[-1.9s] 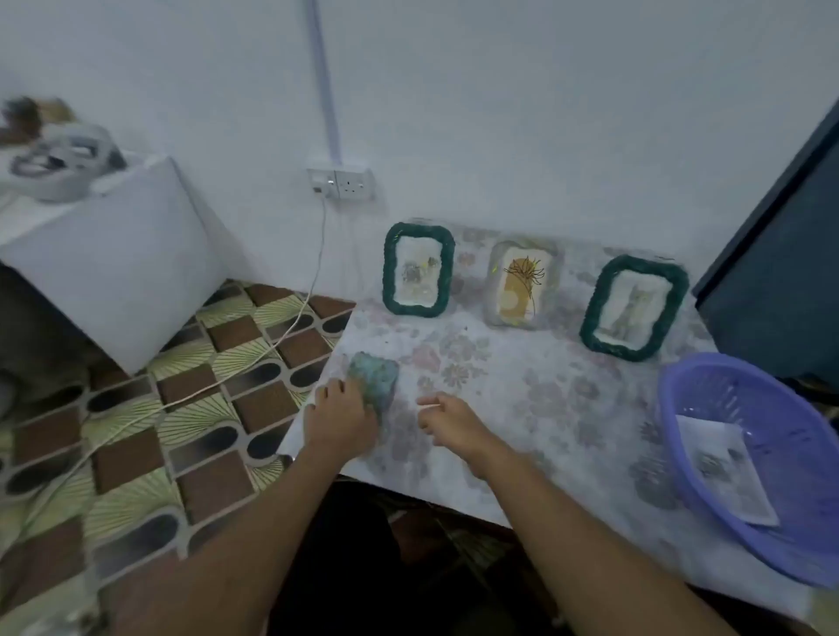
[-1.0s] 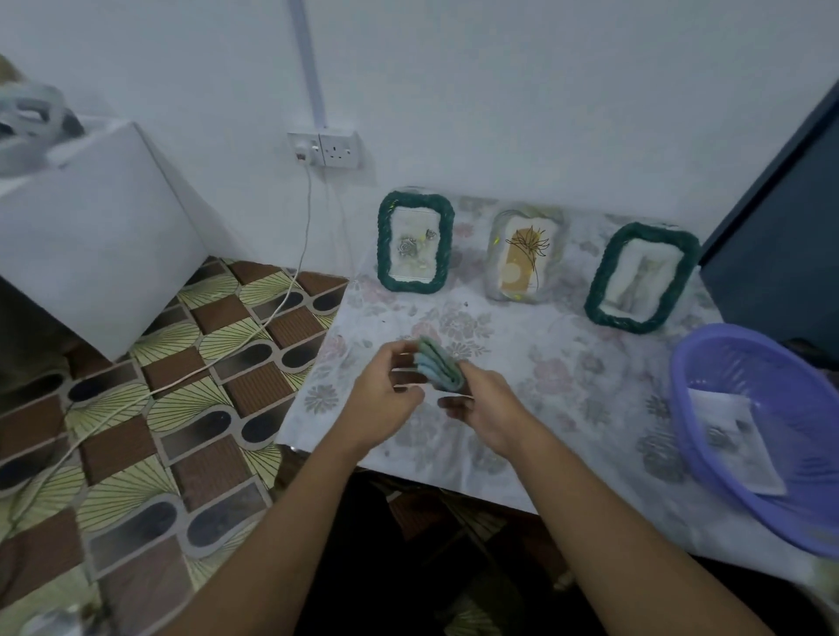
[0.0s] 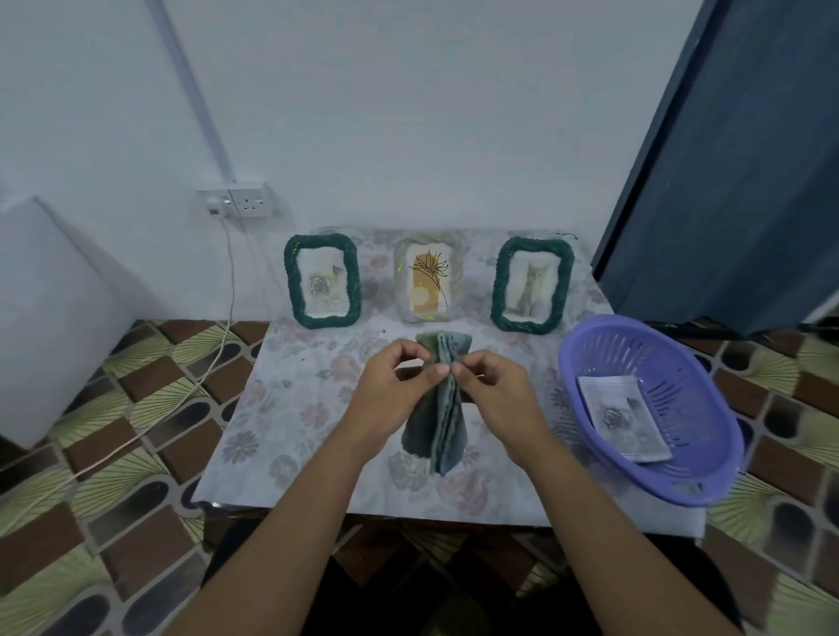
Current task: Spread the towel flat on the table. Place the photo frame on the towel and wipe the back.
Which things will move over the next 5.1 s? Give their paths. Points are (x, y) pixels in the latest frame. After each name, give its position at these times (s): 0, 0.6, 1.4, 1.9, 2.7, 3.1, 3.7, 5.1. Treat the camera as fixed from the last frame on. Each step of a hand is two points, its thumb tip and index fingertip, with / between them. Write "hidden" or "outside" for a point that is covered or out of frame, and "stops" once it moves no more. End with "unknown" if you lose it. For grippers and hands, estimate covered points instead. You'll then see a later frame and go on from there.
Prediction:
blue-green towel: (439, 404) (447, 428) (465, 401) (452, 400) (437, 278) (418, 346) (433, 406) (429, 431)
left hand: (443, 366)/(432, 364) (461, 369)/(453, 350) (420, 385)/(402, 380) (351, 349)/(359, 341) (336, 242)/(343, 226) (332, 344)/(346, 337) (329, 453)/(348, 459) (301, 321)/(298, 304)
right hand: (452, 366)/(448, 372) (462, 341)/(455, 357) (486, 307)/(493, 335) (529, 368)/(509, 351) (540, 263)/(517, 234) (509, 351)/(482, 339) (517, 455)/(488, 454) (340, 321)/(344, 292)

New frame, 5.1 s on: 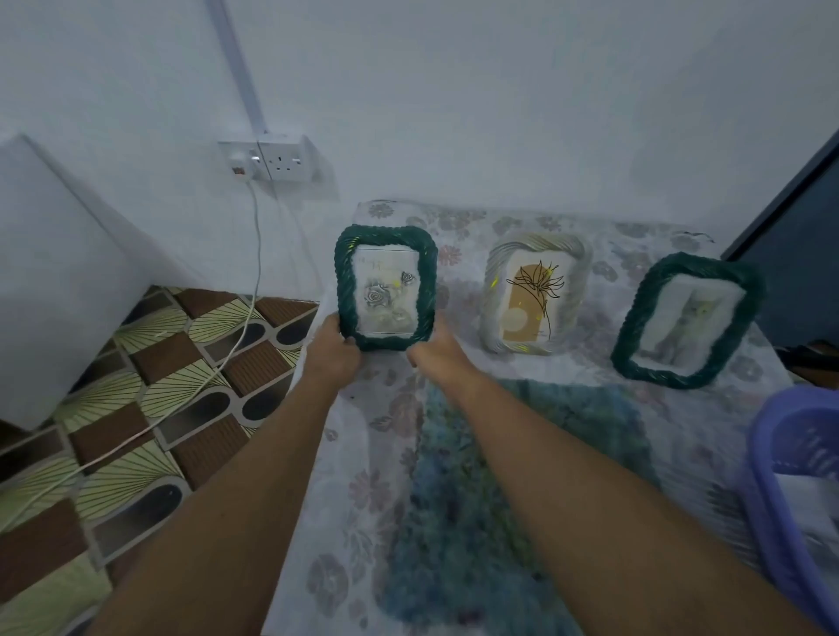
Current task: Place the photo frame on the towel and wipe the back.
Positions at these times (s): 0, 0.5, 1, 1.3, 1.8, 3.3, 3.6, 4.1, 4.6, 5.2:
green photo frame: (385, 287) (427, 363) outside hidden outside (702, 572) (609, 535) (575, 525) (563, 511) (563, 511)
brown cardboard frame backing: hidden hidden hidden (527, 454) (620, 483) (617, 483) (569, 489) (554, 504) stops
pale flower print with white back: (385, 288) (411, 333) (519, 467) (650, 518) hidden hidden hidden hidden hidden hidden
left hand: (351, 344)/(347, 315) (352, 374)/(363, 356) (443, 449)/(452, 434) (559, 495)/(569, 476) (650, 607)/(714, 606) (597, 531)/(563, 499) (561, 537)/(521, 509) (543, 543)/(503, 525) (519, 460)/(491, 417) (498, 419)/(491, 409)
right hand: (410, 357)/(413, 310) (452, 397)/(438, 368) (514, 476)/(502, 431) (560, 482)/(541, 481) (657, 488)/(652, 512) (619, 537)/(673, 501) (580, 534)/(632, 501) (558, 544)/(619, 490) (568, 548)/(587, 459) (556, 543)/(584, 462)

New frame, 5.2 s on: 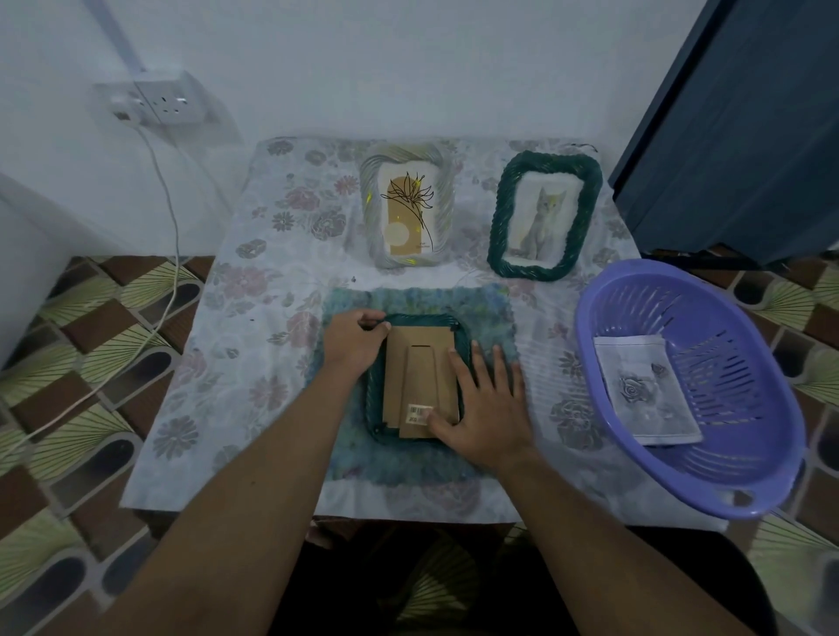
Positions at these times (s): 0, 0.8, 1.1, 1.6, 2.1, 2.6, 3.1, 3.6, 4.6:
left hand: (385, 322)/(381, 316) (388, 315)/(379, 315) (406, 370)/(369, 331) (409, 383)/(371, 334) (408, 382)/(371, 334) (407, 381)/(371, 335) (408, 383)/(369, 336) (392, 398)/(388, 359) (382, 440)/(389, 425)
right hand: (428, 411)/(454, 346) (428, 410)/(455, 347) (429, 410)/(455, 346) (451, 345)/(472, 326) (452, 319)/(464, 328) (467, 324)/(465, 329) (430, 383)/(438, 346) (435, 403)/(431, 362) (436, 406)/(432, 364)

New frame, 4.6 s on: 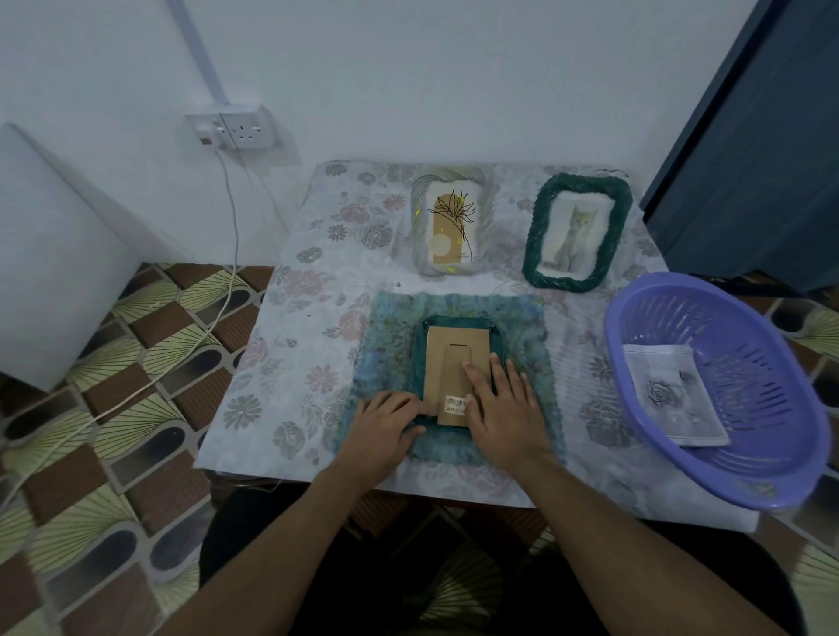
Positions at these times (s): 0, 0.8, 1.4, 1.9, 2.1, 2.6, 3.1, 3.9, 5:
brown cardboard frame backing: (456, 374) (456, 374) (456, 374) (456, 374) (456, 374) (456, 374) (456, 374) (456, 374) (448, 350)
left hand: (422, 424)/(428, 413) (438, 402)/(431, 380) (446, 400)/(435, 365) (446, 400)/(435, 365) (446, 400)/(434, 364) (446, 400)/(435, 365) (446, 401)/(435, 364) (440, 395)/(425, 366) (412, 356)/(401, 338)
right hand: (473, 395)/(469, 360) (470, 391)/(467, 358) (488, 408)/(512, 368) (486, 410)/(510, 369) (484, 409)/(507, 369) (488, 399)/(505, 377) (497, 403)/(509, 371) (493, 393)/(490, 375) (469, 349)/(462, 369)

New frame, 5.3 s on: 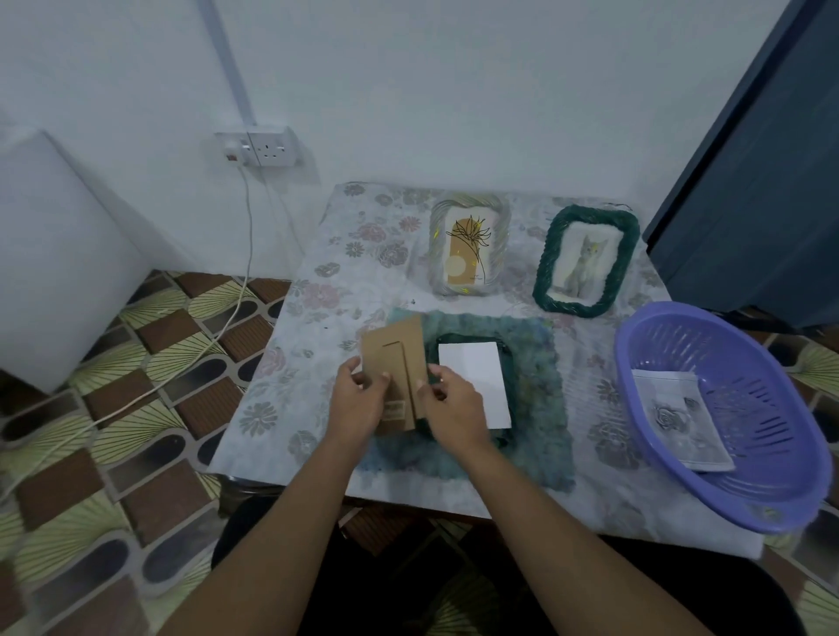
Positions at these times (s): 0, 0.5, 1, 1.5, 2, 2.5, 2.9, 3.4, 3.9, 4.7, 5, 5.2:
brown cardboard frame backing: (396, 374) (345, 382) (339, 387) stops
pale flower print with white back: (475, 383) (475, 383) (475, 383) (475, 383) (482, 385) (518, 374) (577, 377) (604, 410) (614, 424) stops
gray rose print with white back: (680, 420) (680, 420) (680, 420) (680, 420) (680, 420) (680, 420) (680, 420) (680, 420) (680, 420) (665, 398) (648, 394) (648, 394)
purple plastic basket: (722, 416) (722, 416) (722, 416) (722, 416) (722, 416) (722, 416) (722, 416) (717, 411) (704, 408) stops
left hand: (382, 371)/(359, 357) (342, 383)/(317, 370) (371, 384)/(382, 373) (466, 395)/(436, 382) (463, 400)/(438, 376) (479, 376)/(480, 364) (536, 379)/(531, 380) (589, 421)/(585, 421) (591, 430)/(590, 420) (627, 392)/(623, 404) stops
right hand: (421, 378)/(422, 371) (372, 411)/(370, 404) (413, 397)/(400, 380) (515, 415)/(505, 387) (499, 420)/(505, 392) (521, 412)/(517, 389) (623, 409)/(644, 373) (635, 404)/(642, 383) (628, 398)/(630, 375) (647, 427)/(656, 418) (656, 421)/(662, 420) (638, 422)/(663, 427)

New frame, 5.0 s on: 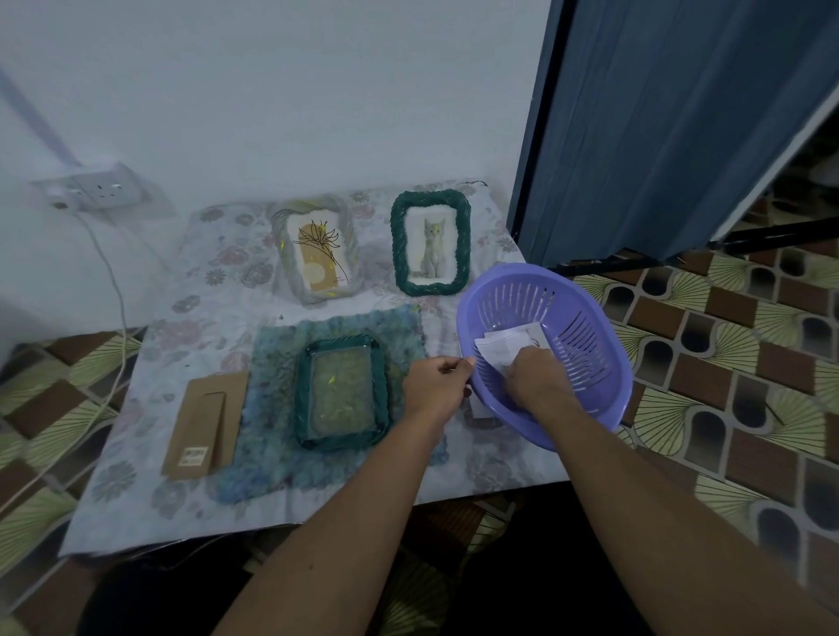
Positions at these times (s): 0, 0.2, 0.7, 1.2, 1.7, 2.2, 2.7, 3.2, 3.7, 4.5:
gray rose print with white back: (505, 353) (501, 354) (465, 306) (354, 371) (332, 391) (338, 392) stops
left hand: (470, 357)/(472, 367) (469, 357)/(472, 368) (439, 347)/(437, 344) (328, 393)/(338, 386) (300, 393)/(302, 386) (309, 394)/(303, 388) (307, 394)/(307, 394) (306, 380)/(305, 377) (310, 354)/(314, 368) (314, 355)/(307, 363)
right hand: (513, 376)/(520, 374) (497, 381)/(516, 380) (479, 322)/(484, 317) (368, 364)/(379, 354) (352, 388)/(360, 389) (362, 383)/(371, 373) (365, 382)/(370, 389) (352, 387)/(365, 360) stops

